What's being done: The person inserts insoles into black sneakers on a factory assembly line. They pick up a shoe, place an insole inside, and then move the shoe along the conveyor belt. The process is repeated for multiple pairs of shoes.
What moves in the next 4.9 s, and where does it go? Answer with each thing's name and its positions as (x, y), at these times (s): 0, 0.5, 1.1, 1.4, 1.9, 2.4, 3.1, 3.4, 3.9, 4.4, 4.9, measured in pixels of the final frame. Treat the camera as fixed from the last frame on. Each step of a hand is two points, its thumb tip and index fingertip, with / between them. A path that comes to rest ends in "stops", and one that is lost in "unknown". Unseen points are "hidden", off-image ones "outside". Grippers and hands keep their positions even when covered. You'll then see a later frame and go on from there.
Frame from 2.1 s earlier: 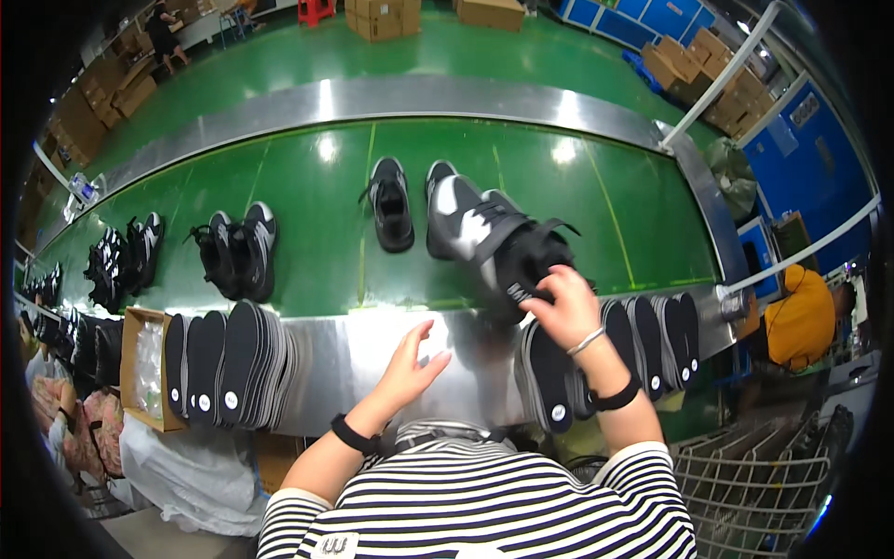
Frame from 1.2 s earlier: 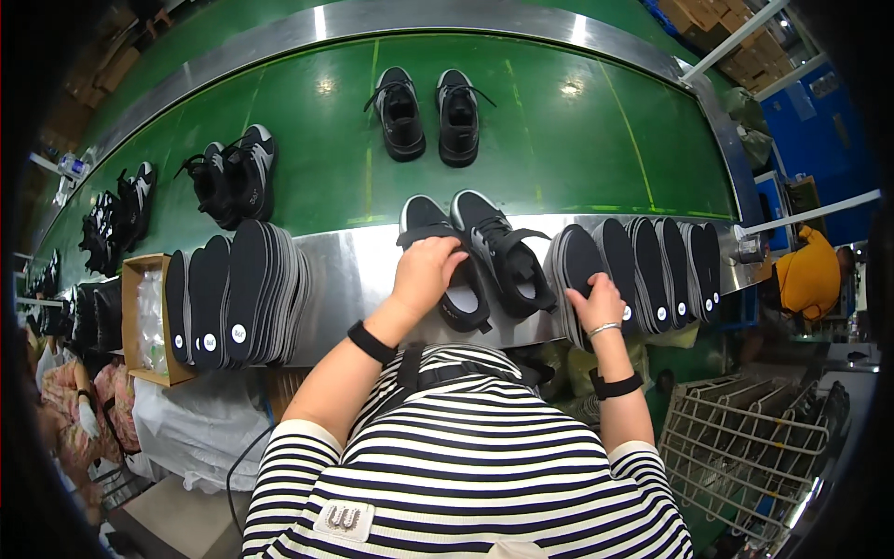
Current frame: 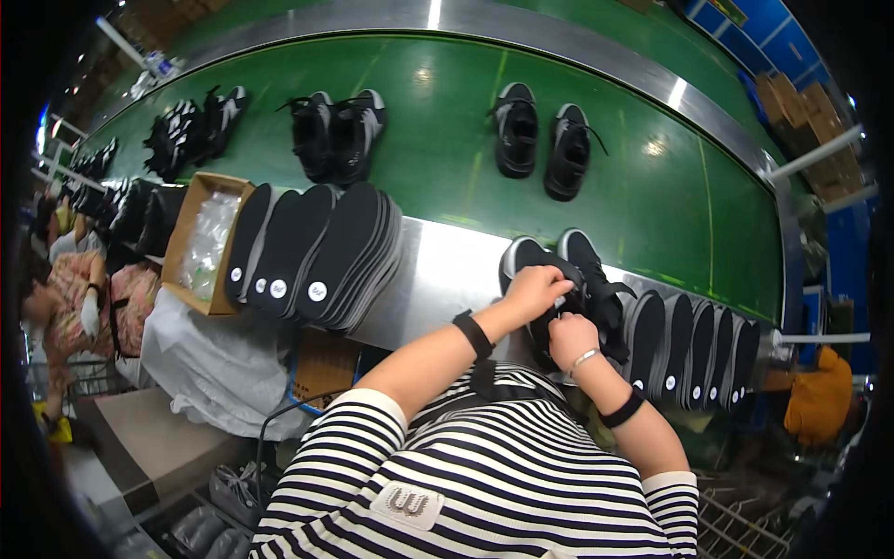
black and grey sneaker: (539, 296) (537, 297) (543, 307) (539, 304) (533, 298) (519, 279) (519, 279) (519, 279) (509, 253) stops
black and grey sneaker: (594, 291) (594, 291) (594, 291) (594, 291) (594, 291) (594, 291) (582, 293) (565, 291) (569, 295) (567, 304) (567, 317)
black insole: (556, 316) (546, 321) (548, 327) (546, 329) (531, 317) (526, 312) (517, 304) (517, 304) (492, 272) stops
black insole: (676, 347) (676, 347) (676, 347) (676, 347) (676, 347) (676, 347) (676, 347) (676, 347) (674, 333) (680, 329) (583, 362)
left hand: (570, 285)/(560, 281) (564, 281)/(553, 280) (561, 282)/(553, 284) (556, 283)/(548, 286) (551, 262)/(541, 266) (536, 315)/(534, 313) (209, 228)/(191, 230) (496, 325)/(492, 298) (524, 326)/(527, 302) (570, 305)/(578, 291) (583, 314)/(575, 307)
right hand: (556, 339)/(557, 337) (551, 332)/(553, 331) (559, 365)/(557, 352) (548, 311)/(542, 317) (583, 322)/(577, 327) (562, 342)/(559, 330) (593, 358)/(598, 342) (548, 360)/(558, 342) (658, 349)/(672, 349) (672, 343)/(674, 346) (577, 348)/(580, 354)

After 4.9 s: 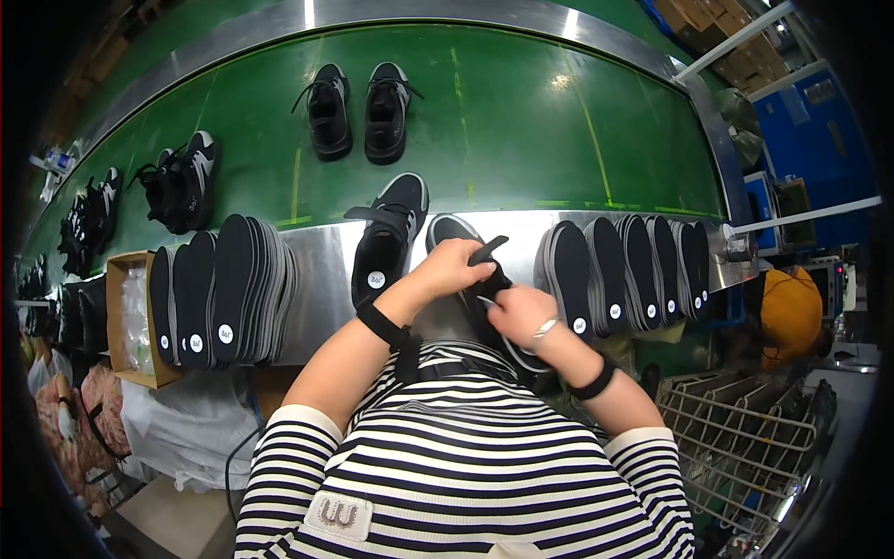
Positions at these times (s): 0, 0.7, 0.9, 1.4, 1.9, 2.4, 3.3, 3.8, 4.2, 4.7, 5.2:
black and grey sneaker: (388, 240) (388, 240) (388, 240) (388, 240) (388, 240) (388, 240) (388, 240) (388, 240) (388, 240) (397, 229) (422, 227)
black and grey sneaker: (475, 279) (473, 275) (471, 272) (471, 272) (475, 278) (481, 278) (478, 281) (469, 268) (475, 272) (468, 259) (471, 274)
black insole: (506, 321) (491, 298) (485, 293) (486, 294) (490, 301) (495, 300) (485, 297) (477, 299) (487, 300) (475, 283) hidden
left hand: (491, 271)/(483, 266) (487, 257)/(480, 252) (483, 255)/(478, 251) (484, 255)/(478, 249) (482, 257)/(478, 250) (478, 258)/(478, 253) (480, 254)/(467, 227) (354, 281)/(368, 264) (120, 308)/(99, 315) (417, 297)/(400, 286) (454, 277)/(434, 262)
right hand: (497, 307)/(505, 311) (499, 313)/(502, 311) (496, 309)/(495, 308) (506, 321)/(504, 314) (502, 337)/(494, 309) (506, 343)/(503, 315) (527, 295)/(521, 301) (497, 338)/(501, 315) (492, 342)/(499, 321) (462, 329)/(467, 319) (477, 329)/(484, 317)

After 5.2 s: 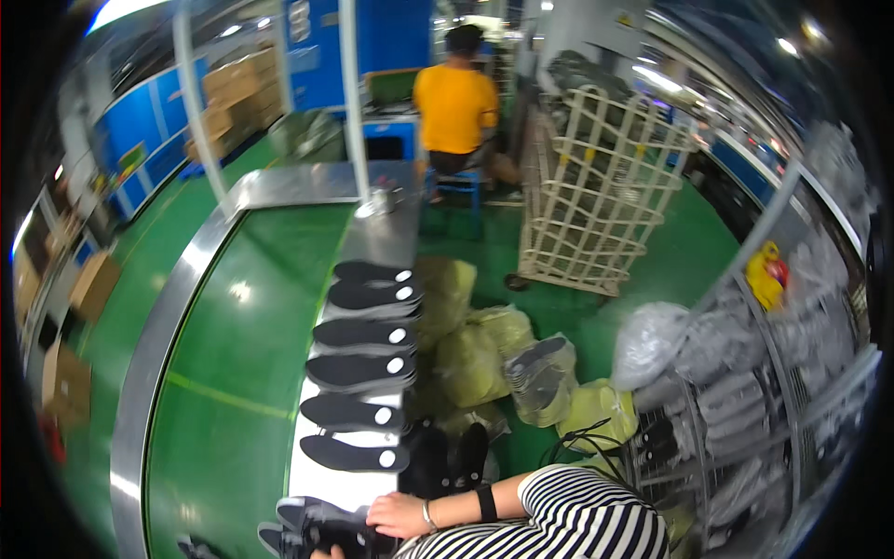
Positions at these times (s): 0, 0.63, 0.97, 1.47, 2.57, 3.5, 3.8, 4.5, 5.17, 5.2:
left hand: (338, 534)/(327, 540) (330, 531)/(330, 542) (334, 527)/(316, 530) (625, 466)/(623, 454) (781, 504)/(783, 503) unknown
right hand: (381, 531)/(373, 522) (451, 532)/(451, 527) (470, 539)/(470, 535) (663, 487)/(660, 481) unknown

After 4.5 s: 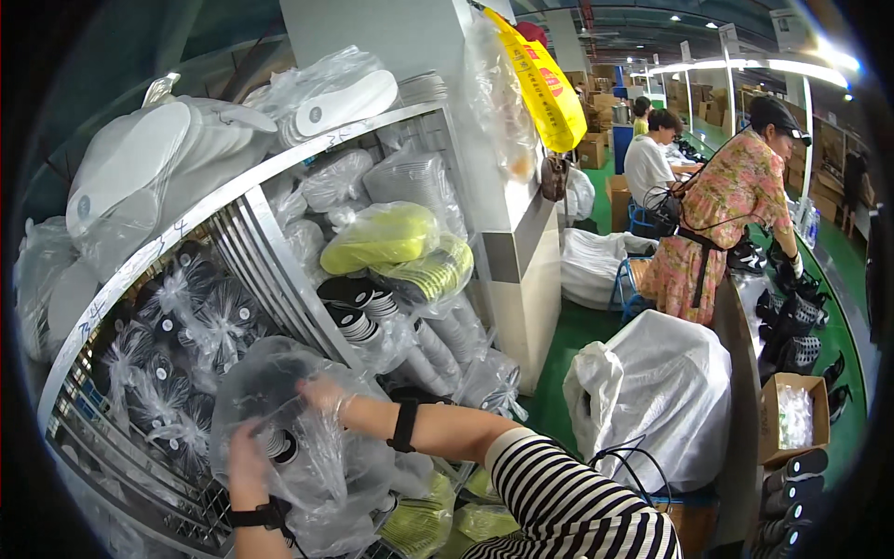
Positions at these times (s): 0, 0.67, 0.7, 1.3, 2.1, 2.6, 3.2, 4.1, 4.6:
stack of black insoles: (251, 436) (234, 453) (230, 438) (238, 443) outside hidden hidden hidden hidden
stack of black insoles: (284, 426) (315, 407) (315, 405) (354, 390) (398, 528) outside hidden hidden hidden
left hand: (257, 430)/(258, 419) (215, 500)/(210, 488) (214, 487)/(216, 477) (205, 472)/(216, 465) outside unknown
right hand: (299, 387)/(305, 386) (314, 389)/(309, 381) (318, 391)/(311, 385) (385, 390)/(365, 392) (401, 489)/(388, 478) outside unknown

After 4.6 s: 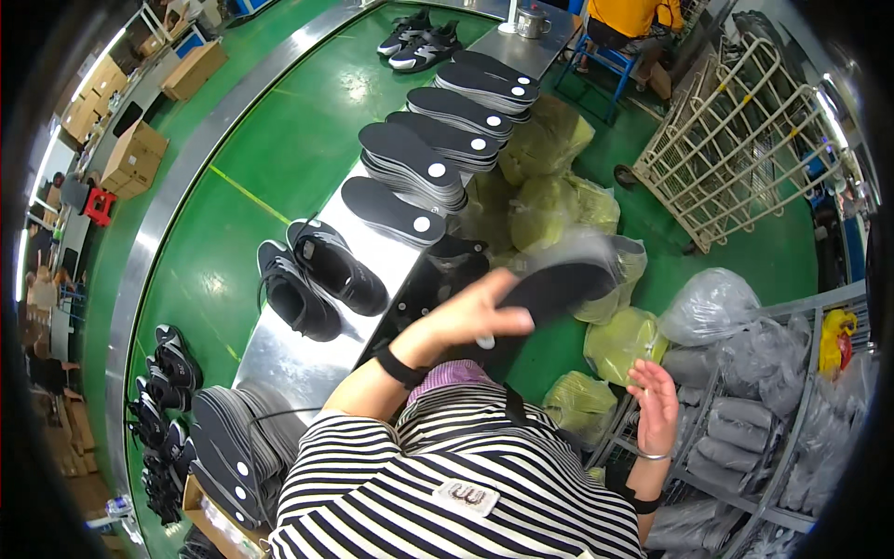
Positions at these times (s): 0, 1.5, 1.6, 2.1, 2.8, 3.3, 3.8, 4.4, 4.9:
stack of black insoles: (556, 291) hidden hidden hidden (383, 203) stops
stack of black insoles: hidden outside outside outside outside (668, 463) (451, 139) (407, 146) (401, 153)
stack of black insoles: hidden outside outside outside outside (676, 497) (678, 425) (606, 416) (584, 425)
clear plastic bag: outside outside outside outside outside (664, 493) (634, 414) (606, 410) (552, 392)
left hand: (531, 324)/(522, 287) (720, 422)/(731, 418) (733, 486)/(738, 486) outside outside/(663, 558) (610, 474)/(638, 453) (496, 179)/(486, 162) (446, 163)/(436, 167) (560, 406)/(589, 383)
right hand: (645, 391)/(647, 364) outside outside outside outside (679, 508)/(680, 501) (679, 450)/(679, 444) (619, 440)/(629, 422) (593, 431)/(590, 394)

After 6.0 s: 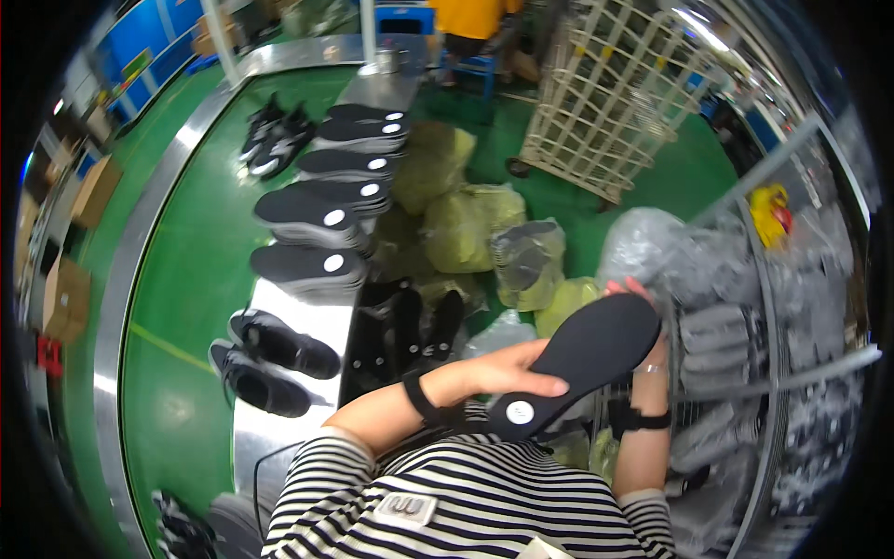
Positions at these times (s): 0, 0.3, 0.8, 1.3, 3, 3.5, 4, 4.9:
stack of black insoles: (576, 365) (484, 253) (307, 256) (316, 256) stops
clear plastic bag: (500, 342) (507, 396) (522, 397) (512, 364) (680, 238) (670, 227) (646, 248) hidden
left hand: (566, 389)/(583, 355) (488, 269)/(483, 252) (309, 250)/(306, 255) (287, 245)/(243, 273) (657, 255)/(654, 238) (655, 239)/(653, 238) (688, 240)/(684, 244) (648, 235)/(642, 225)
right hand: (652, 300)/(627, 282) (532, 400)/(524, 386) (534, 406)/(528, 392) (506, 365)/(502, 350) (656, 261)/(659, 257) (666, 258)/(666, 245) (648, 281)/(643, 275) (660, 264)/(658, 259)

